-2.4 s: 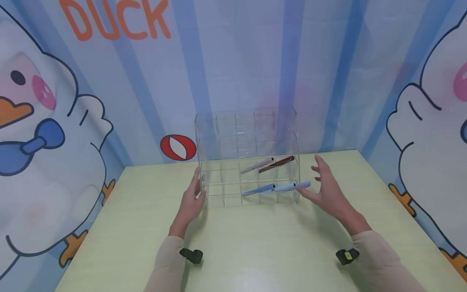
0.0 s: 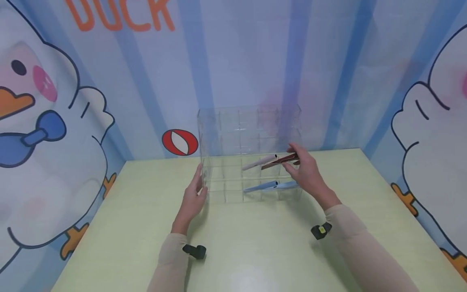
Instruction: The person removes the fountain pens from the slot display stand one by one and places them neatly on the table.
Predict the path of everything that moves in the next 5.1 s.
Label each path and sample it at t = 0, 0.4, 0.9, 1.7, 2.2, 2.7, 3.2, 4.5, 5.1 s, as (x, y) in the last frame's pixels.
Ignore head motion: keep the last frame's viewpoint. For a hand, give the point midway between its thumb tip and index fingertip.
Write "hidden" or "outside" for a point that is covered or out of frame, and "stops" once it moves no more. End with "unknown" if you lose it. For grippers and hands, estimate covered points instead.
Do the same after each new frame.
dark red fountain pen: (280, 161) (279, 161) (281, 159) (292, 156) (300, 156) (310, 158) (311, 167) (302, 177) (305, 177)
right hand: (281, 153) (282, 151) (285, 150) (298, 148) (308, 147) (320, 147) (317, 153) (305, 160) (309, 158)

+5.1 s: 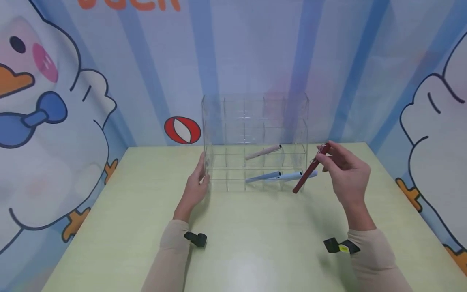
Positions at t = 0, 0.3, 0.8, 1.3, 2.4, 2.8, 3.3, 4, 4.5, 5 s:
dark red fountain pen: (310, 170) (315, 169) (305, 174) (287, 185) (264, 223) (260, 227) (259, 228) stops
right hand: (314, 150) (318, 148) (306, 155) (288, 161) (260, 195) (256, 200) (255, 201) (253, 204) stops

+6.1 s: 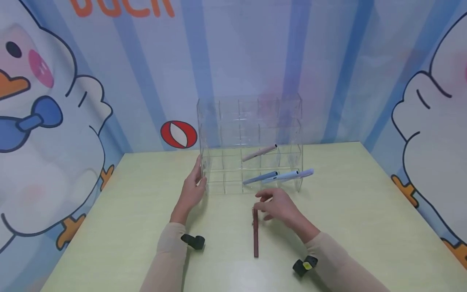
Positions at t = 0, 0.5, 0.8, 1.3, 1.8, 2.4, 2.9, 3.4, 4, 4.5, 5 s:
right hand: (253, 197) (261, 183) (264, 176) (270, 166) (275, 151) (269, 147) (270, 145) (264, 145) (263, 147) (264, 146) (269, 144)

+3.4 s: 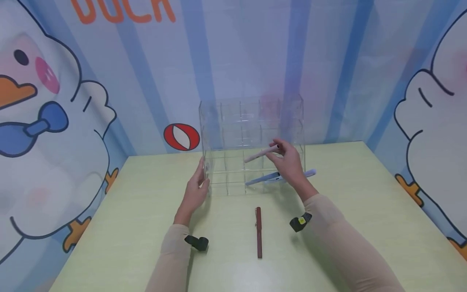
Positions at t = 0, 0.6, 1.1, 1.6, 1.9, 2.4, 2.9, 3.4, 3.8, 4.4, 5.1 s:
pale pink fountain pen: (262, 153) (262, 153) (263, 153) (269, 150) (274, 148) (281, 148) (286, 153) (291, 159) (293, 161) (294, 163) (292, 172)
right hand: (266, 146) (264, 148) (265, 147) (271, 145) (277, 144) (286, 144) (290, 144) (295, 143) (296, 144) (296, 144) (291, 151)

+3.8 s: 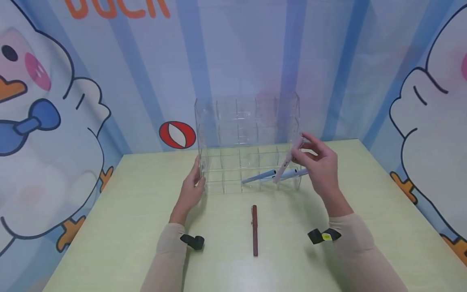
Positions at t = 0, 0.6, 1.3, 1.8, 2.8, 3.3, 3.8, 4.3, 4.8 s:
pale pink fountain pen: (288, 159) (289, 161) (288, 170) (289, 180) (286, 196) (282, 201) (277, 210) (268, 220) (265, 225)
right hand: (292, 143) (292, 142) (287, 150) (284, 158) (278, 172) (274, 179) (267, 187) (261, 197) (259, 202)

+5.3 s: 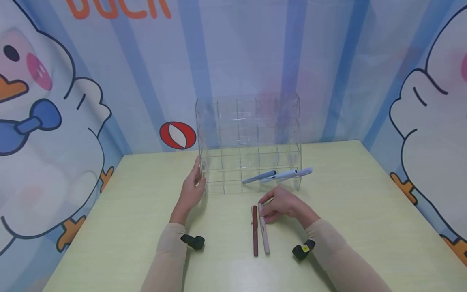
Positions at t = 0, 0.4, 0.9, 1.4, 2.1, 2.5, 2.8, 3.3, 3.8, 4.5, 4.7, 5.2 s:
right hand: (257, 205) (256, 205) (255, 206) (255, 206) (257, 205) (257, 205) (257, 205) (259, 204) (263, 196) (273, 182) (275, 178) (283, 169)

